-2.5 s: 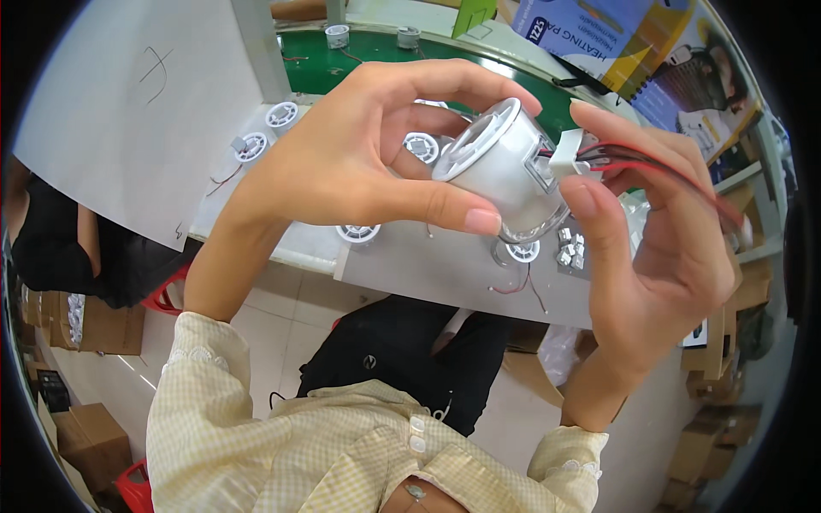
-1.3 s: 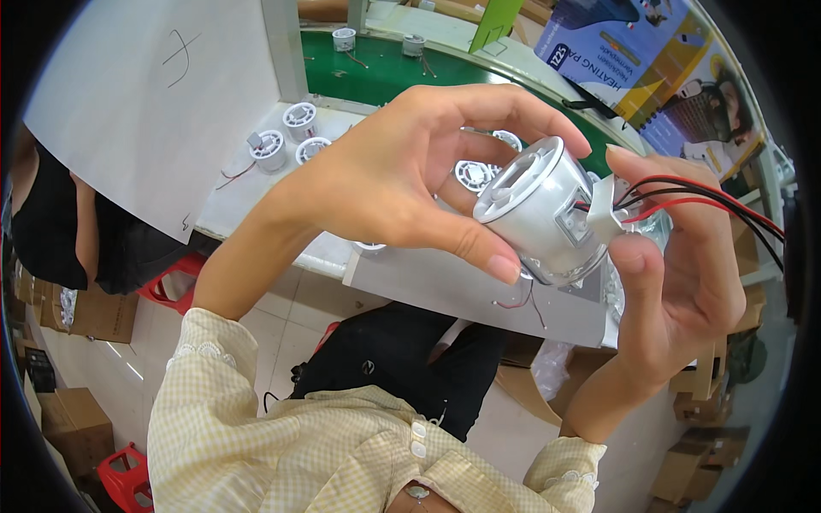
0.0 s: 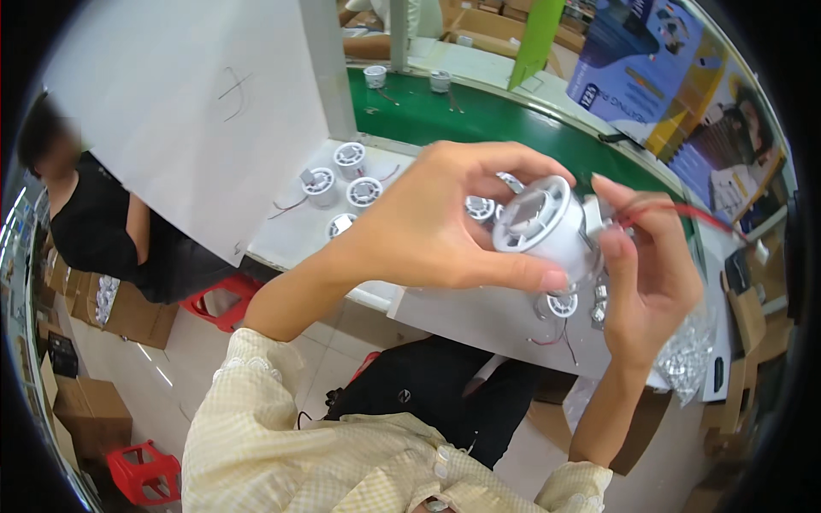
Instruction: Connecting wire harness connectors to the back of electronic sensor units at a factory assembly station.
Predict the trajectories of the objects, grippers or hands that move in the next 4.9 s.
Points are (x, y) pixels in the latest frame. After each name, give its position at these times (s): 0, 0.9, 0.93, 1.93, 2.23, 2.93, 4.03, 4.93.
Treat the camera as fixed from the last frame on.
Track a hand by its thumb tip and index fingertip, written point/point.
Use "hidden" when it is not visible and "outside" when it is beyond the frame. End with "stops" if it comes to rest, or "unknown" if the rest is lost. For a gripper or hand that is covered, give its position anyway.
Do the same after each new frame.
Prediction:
white cylindrical sensor unit with wires: (546, 231) (550, 225) (550, 223) (541, 209) (517, 120) (425, 43) (422, 48) (438, 57)
small white square plastic clip: (595, 218) (612, 227) (614, 225) (600, 210) (553, 112) hidden hidden hidden
left hand: (540, 287)/(564, 182) (548, 297)/(576, 174) (547, 296)/(575, 173) (549, 262)/(557, 170) (532, 143)/(507, 96) (433, 48)/(413, 43) (428, 48)/(411, 48) (443, 63)/(423, 60)
right hand: (581, 233)/(608, 189) (597, 239)/(624, 207) (595, 238)/(625, 203) (582, 219)/(612, 183) (557, 179)/(613, 117) (653, 359)/(668, 347) (639, 363)/(643, 367) (637, 365)/(640, 370)

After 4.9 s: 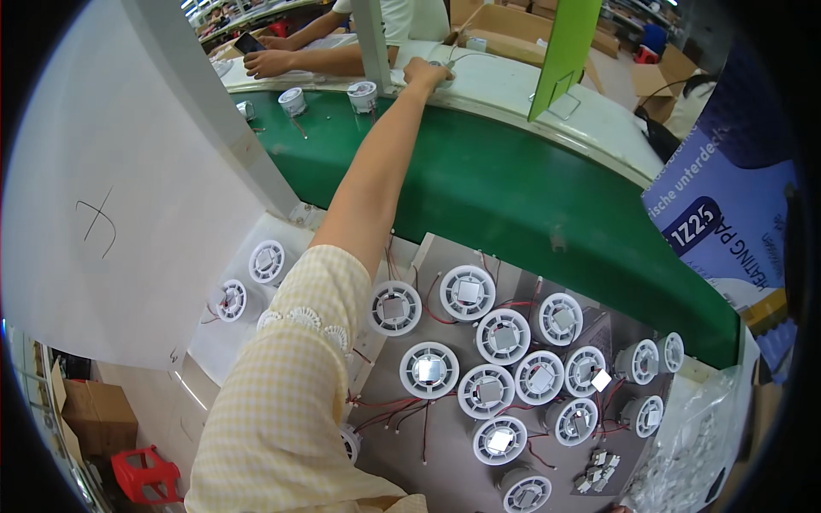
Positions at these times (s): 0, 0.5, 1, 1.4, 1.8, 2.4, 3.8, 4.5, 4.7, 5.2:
white cylindrical sensor unit with wires: (440, 71) (450, 68) (455, 73) (457, 76) (457, 76) hidden hidden hidden hidden hidden
white cylindrical sensor unit with wires: (525, 492) (525, 492) (525, 492) (525, 492) (525, 492) (525, 492) (416, 456) hidden hidden hidden
small white square plastic clip: hidden hidden hidden hidden hidden hidden outside outside outside (555, 496)
left hand: (452, 75)/(428, 72) (459, 81)/(430, 60) (466, 88)/(437, 65) (458, 76)/(433, 55) (444, 118)/(436, 93) (355, 488)/(361, 482) (448, 484)/(483, 479) (513, 499)/(528, 491) (528, 505)/(541, 496) (527, 498)/(537, 488)
right hand: (623, 507)/(626, 508) (623, 508)/(626, 509) (622, 508)/(625, 509) (623, 506)/(627, 505) (623, 504)/(628, 500) (691, 466)/(700, 456) outside outside/(600, 507) outside/(601, 499) (553, 493)/(568, 484)

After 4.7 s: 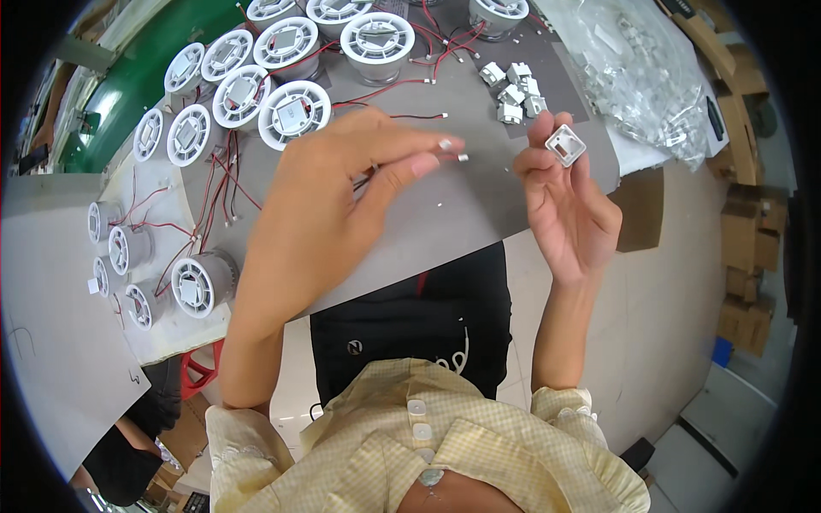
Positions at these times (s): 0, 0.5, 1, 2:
white cylindrical sensor unit with wires: hidden hidden (322, 240) (339, 196)
small white square plastic clip: (564, 145) (497, 157) (494, 150) (436, 222)
left hand: (421, 158)/(436, 139) (413, 153)/(415, 133) (382, 141)/(393, 130) (338, 112)/(339, 114)
right hand: (596, 168)/(548, 109) (489, 154)/(494, 130) (499, 164)/(483, 123) (433, 226)/(432, 186)

